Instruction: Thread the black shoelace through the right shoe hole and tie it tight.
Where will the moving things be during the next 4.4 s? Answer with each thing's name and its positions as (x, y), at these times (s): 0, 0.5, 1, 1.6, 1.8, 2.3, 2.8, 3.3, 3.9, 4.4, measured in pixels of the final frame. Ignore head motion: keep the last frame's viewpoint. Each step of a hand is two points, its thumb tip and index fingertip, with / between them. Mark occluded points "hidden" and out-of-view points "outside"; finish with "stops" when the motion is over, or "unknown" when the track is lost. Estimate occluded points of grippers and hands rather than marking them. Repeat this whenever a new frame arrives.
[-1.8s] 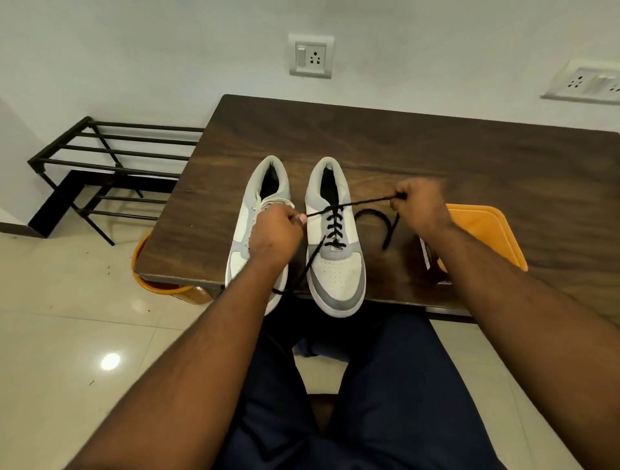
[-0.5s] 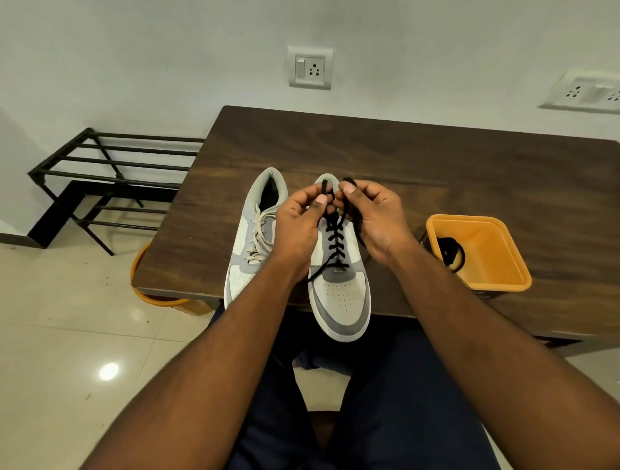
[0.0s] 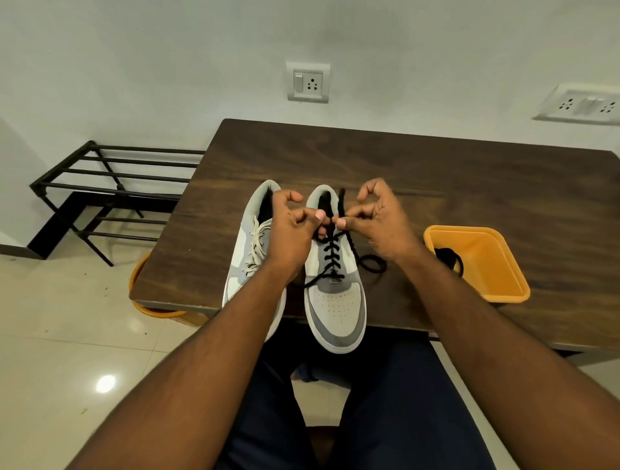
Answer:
left hand: (319, 213)/(304, 199) (341, 229)/(335, 222) (323, 213)/(320, 217) (338, 237)/(328, 254) (329, 269)/(323, 277) (342, 269)/(342, 269) (337, 281)/(331, 302) (336, 289)/(328, 306) (342, 267)/(331, 279) (325, 284)/(328, 292)
right hand: (338, 223)/(355, 199) (339, 239)/(342, 232) (337, 225)/(354, 229) (330, 226)/(339, 219) (342, 211)/(356, 207) (336, 166)/(337, 180) (325, 158)/(336, 169) (354, 153)/(360, 166) (358, 257)/(372, 240) (335, 274)/(343, 248)

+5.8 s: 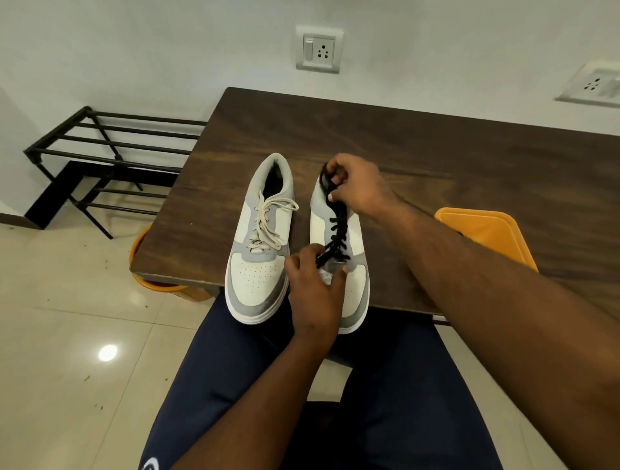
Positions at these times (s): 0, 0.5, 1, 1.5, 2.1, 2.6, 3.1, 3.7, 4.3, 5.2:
white and grey sneaker: (338, 254) (338, 254) (339, 248) (338, 246) (342, 244) (342, 244) (342, 244) (338, 244) (342, 217) (351, 138)
black shoelace: (338, 223) (339, 223) (337, 220) (336, 220) (340, 225) (338, 223) (340, 219) (341, 211) (352, 102) (352, 102)
left hand: (345, 264)/(324, 245) (337, 213)/(336, 203) (337, 193)/(338, 173) (315, 177)/(321, 166) (323, 223)/(319, 197) (338, 163)/(341, 147) (340, 235)/(334, 231) (342, 196)/(348, 171) (332, 135)/(334, 138) (337, 76)/(338, 71)
right hand: (333, 198)/(328, 176) (336, 197)/(347, 213) (356, 176)/(354, 172) (341, 197)/(345, 201) (349, 196)/(342, 180) (336, 203)/(339, 192) (337, 190)/(341, 209) (367, 210)/(354, 180) (343, 179)/(352, 152) (363, 88)/(363, 80)

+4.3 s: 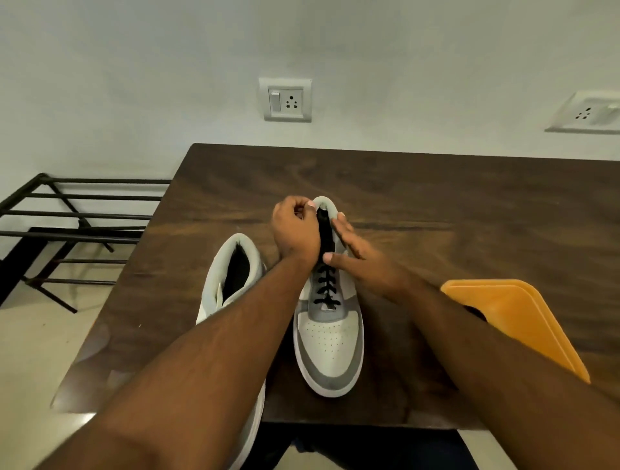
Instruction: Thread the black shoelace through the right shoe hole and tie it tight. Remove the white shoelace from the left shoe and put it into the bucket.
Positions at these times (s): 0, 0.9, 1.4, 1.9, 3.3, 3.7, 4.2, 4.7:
white and grey sneaker: (327, 300) (332, 193) (329, 183) stops
white and grey sneaker: (228, 296) (228, 296) (228, 296) (314, 365) (313, 413) (314, 420) (306, 451) (313, 418)
white shoelace: (191, 418) (191, 418) (191, 418) (191, 418) outside outside outside outside
left hand: (306, 201)/(309, 203) (309, 127)/(310, 121) (258, 199)/(267, 202) (285, 334)/(288, 303) (125, 384)/(93, 389) (301, 414)/(292, 371) (242, 414)/(262, 440) (306, 381)/(313, 338)
right hand: (324, 257)/(332, 218) (339, 138)/(338, 129) (297, 232)/(289, 223) (327, 337)/(325, 312) (327, 403)/(332, 390) outside (317, 379)/(309, 347) (320, 369)/(318, 373)

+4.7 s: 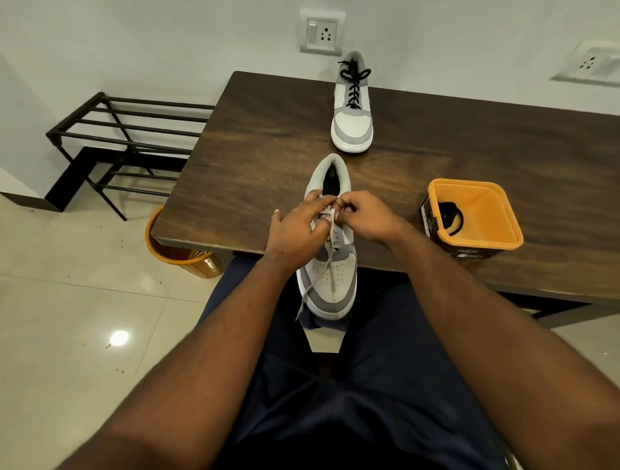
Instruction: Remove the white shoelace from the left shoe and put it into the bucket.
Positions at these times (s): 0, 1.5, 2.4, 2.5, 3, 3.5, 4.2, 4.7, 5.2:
white and grey sneaker: (329, 242) (326, 221) stops
white shoelace: (331, 233) (322, 239) (317, 239) (319, 237) (324, 236) (322, 236) (340, 224) (333, 243) (329, 236)
left hand: (328, 214)/(333, 194) (238, 161)/(240, 176) (333, 219)/(316, 187) (334, 220)/(317, 187) (334, 220)/(317, 185) (335, 221)/(317, 186) (336, 219)/(317, 186) (331, 197)/(332, 198) (325, 179)/(319, 170)
right hand: (336, 216)/(334, 220) (410, 162)/(414, 179) (327, 197)/(321, 197) (332, 193)/(327, 195) (332, 200)/(328, 198) (321, 195)/(321, 198) (376, 151)/(375, 146) (341, 220)/(332, 183) (331, 209)/(339, 189)

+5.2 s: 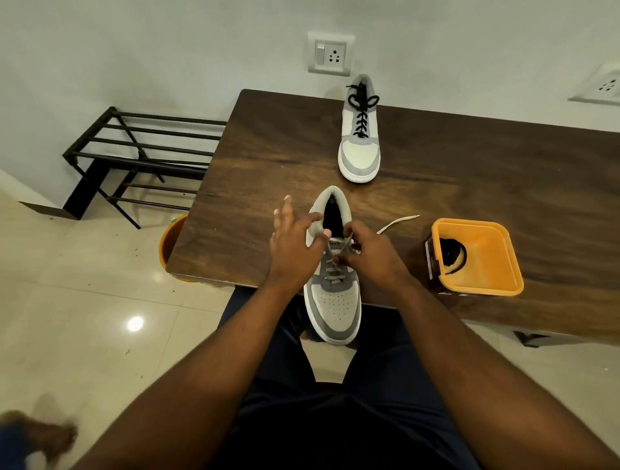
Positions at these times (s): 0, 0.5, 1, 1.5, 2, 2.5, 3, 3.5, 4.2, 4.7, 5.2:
white shoelace: (335, 254) (330, 251) (336, 252) (332, 264) (337, 258) (336, 255) (343, 254) (346, 253) (357, 254) (344, 258) (339, 258)
left hand: (330, 231)/(325, 219) (295, 227)/(296, 228) (312, 224)/(318, 224) (334, 271)/(330, 225) (341, 270)/(325, 230) (341, 271)/(324, 230) (340, 272)/(325, 231) (339, 273)/(324, 231) (339, 272)/(322, 232) (338, 251)/(337, 250) (330, 253)/(329, 241)
right hand: (336, 257)/(343, 238) (334, 261)/(345, 239) (336, 258)/(346, 239) (337, 255)/(327, 245) (341, 262)/(339, 250) (353, 254)/(354, 240) (363, 247)/(365, 237) (380, 240)/(378, 235) (413, 231)/(414, 227) (345, 267)/(336, 233) (338, 263)/(344, 242)

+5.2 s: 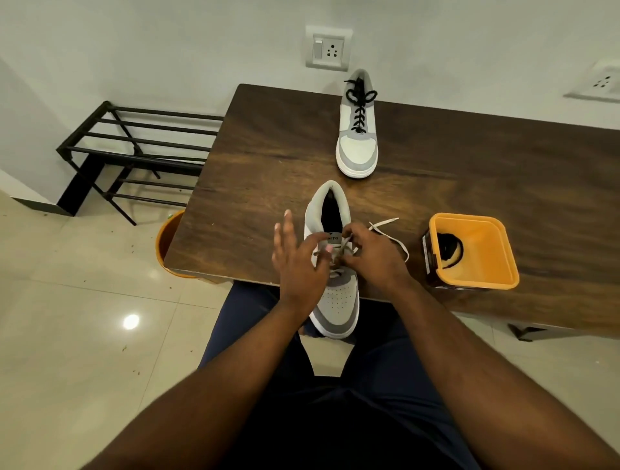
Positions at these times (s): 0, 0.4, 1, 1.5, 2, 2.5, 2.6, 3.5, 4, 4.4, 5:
white shoelace: (337, 252) (328, 250) (323, 252) (330, 258) (329, 263) (331, 260) (332, 259) (332, 254) (331, 253) (336, 248) (365, 250)
left hand: (329, 247)/(328, 235) (303, 235)/(292, 224) (248, 237)/(251, 233) (312, 250)/(321, 220) (340, 292)/(332, 227) (336, 286)/(330, 221) (335, 286)/(330, 221) (334, 282)/(326, 218) stops
right hand: (336, 257)/(342, 236) (334, 262)/(344, 240) (334, 262)/(346, 241) (336, 258)/(331, 232) (335, 254)/(330, 253) (334, 256)/(341, 252) (339, 250)/(343, 253) (336, 251)/(340, 243) (336, 252)/(336, 234) (346, 237)/(346, 234) (404, 191)/(409, 180)

